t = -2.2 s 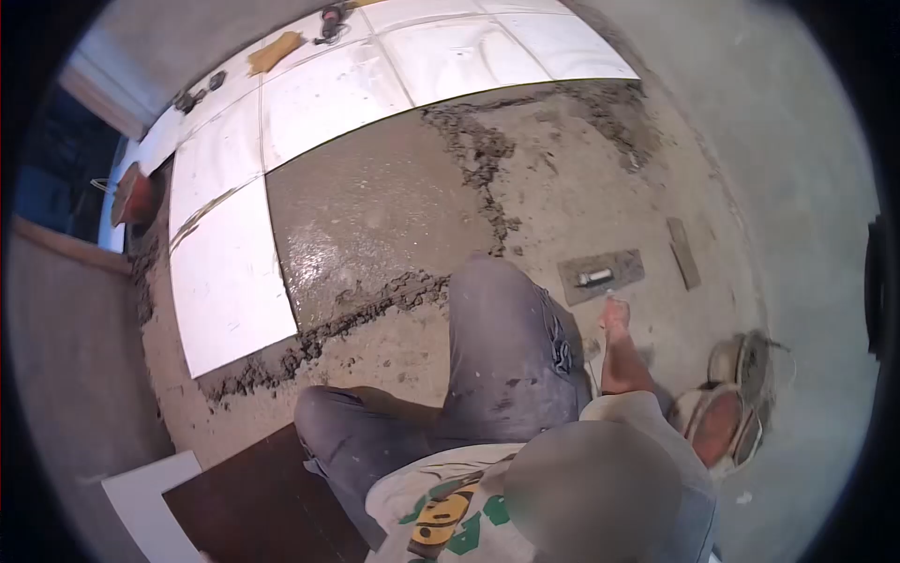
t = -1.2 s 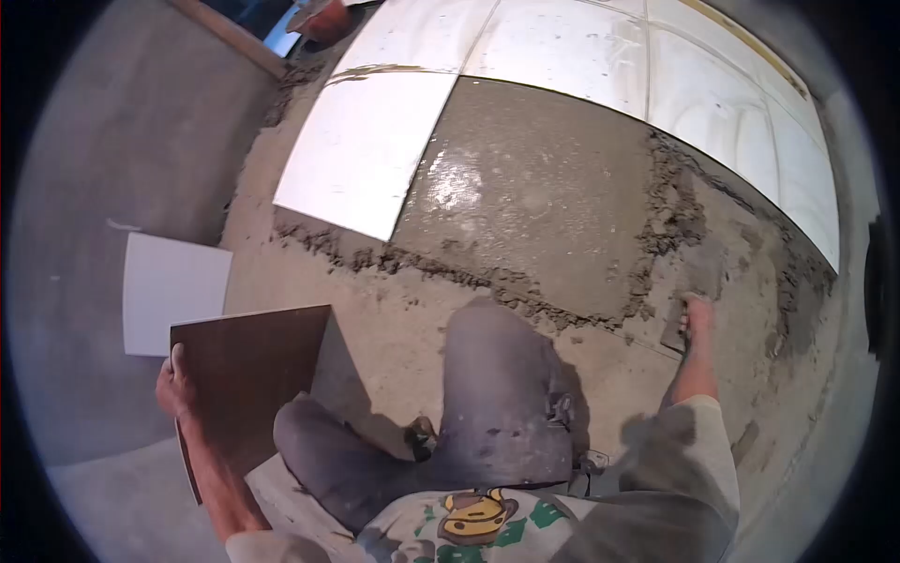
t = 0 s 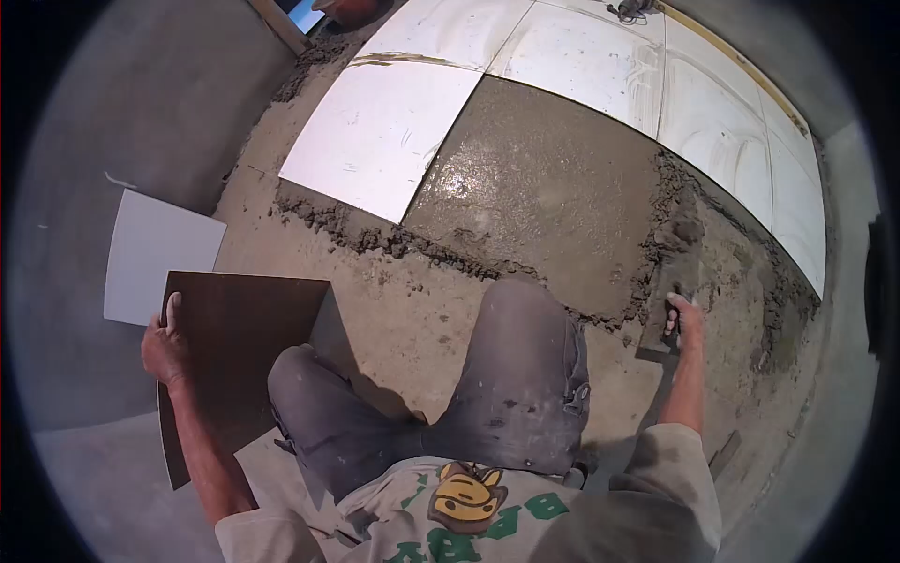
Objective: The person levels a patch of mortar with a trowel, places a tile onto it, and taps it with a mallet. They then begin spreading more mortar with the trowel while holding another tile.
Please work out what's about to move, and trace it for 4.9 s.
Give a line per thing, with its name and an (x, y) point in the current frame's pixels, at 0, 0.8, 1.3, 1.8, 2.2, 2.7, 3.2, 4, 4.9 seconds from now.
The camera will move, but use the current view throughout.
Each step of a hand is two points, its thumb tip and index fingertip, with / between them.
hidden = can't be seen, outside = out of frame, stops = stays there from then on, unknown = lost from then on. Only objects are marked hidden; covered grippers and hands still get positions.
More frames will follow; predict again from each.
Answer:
rectangular mortar trowel: (672, 301) (471, 204) (477, 190) (461, 212) (458, 217) (447, 225) (459, 214) (464, 172) (465, 167)
large tile with brown back: (239, 363) (230, 345) stops
right hand: (673, 294)/(677, 299) (494, 223)/(510, 223) (492, 222)/(508, 210) (476, 239)/(502, 232) (467, 241)/(491, 233) (459, 247)/(486, 240) (475, 225)/(501, 220) (481, 178)/(506, 177) (485, 173)/(509, 172)

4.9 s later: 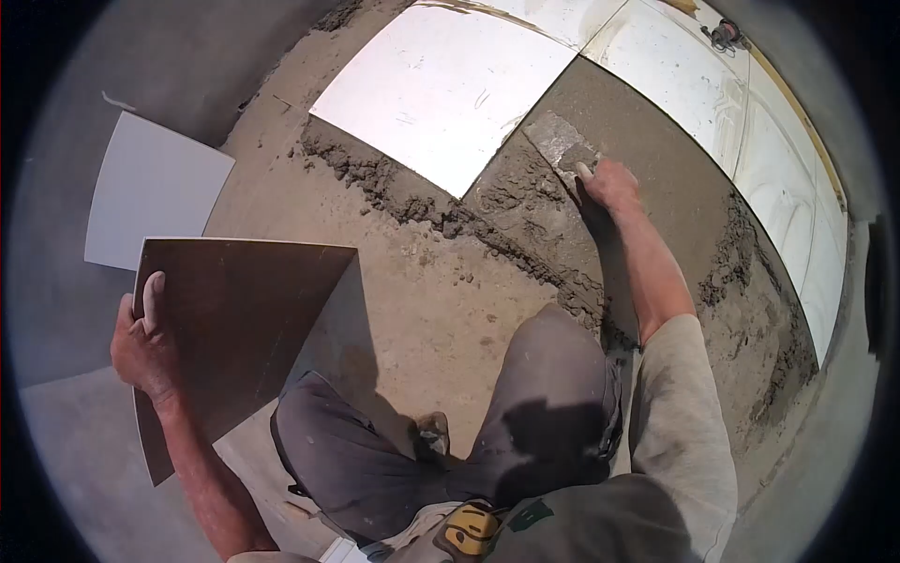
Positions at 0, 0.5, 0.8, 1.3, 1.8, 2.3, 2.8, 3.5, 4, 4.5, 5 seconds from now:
rectangular mortar trowel: (578, 162) (540, 223) (580, 198) (591, 188) (559, 237) (548, 220) (573, 217) (538, 158) (559, 180) (599, 211) (714, 337)
left hand: (150, 284)/(146, 297) (152, 272)/(146, 315) (152, 274)/(144, 298) (148, 274)/(143, 298) (147, 276)/(145, 295) (150, 273)/(144, 304) (151, 272)/(142, 297) (151, 269)/(142, 303) (145, 261)/(145, 294) (146, 256)/(139, 287) (145, 256)/(135, 276)
right hand: (579, 168)/(600, 173) (553, 223)/(573, 218) (582, 207)/(604, 209) (596, 177)/(610, 185) (568, 241)/(586, 238) (552, 229)/(573, 228) (566, 223)/(586, 229) (521, 140)/(528, 154) (538, 164)/(552, 180) (587, 202)/(596, 216) (704, 334)/(698, 341)

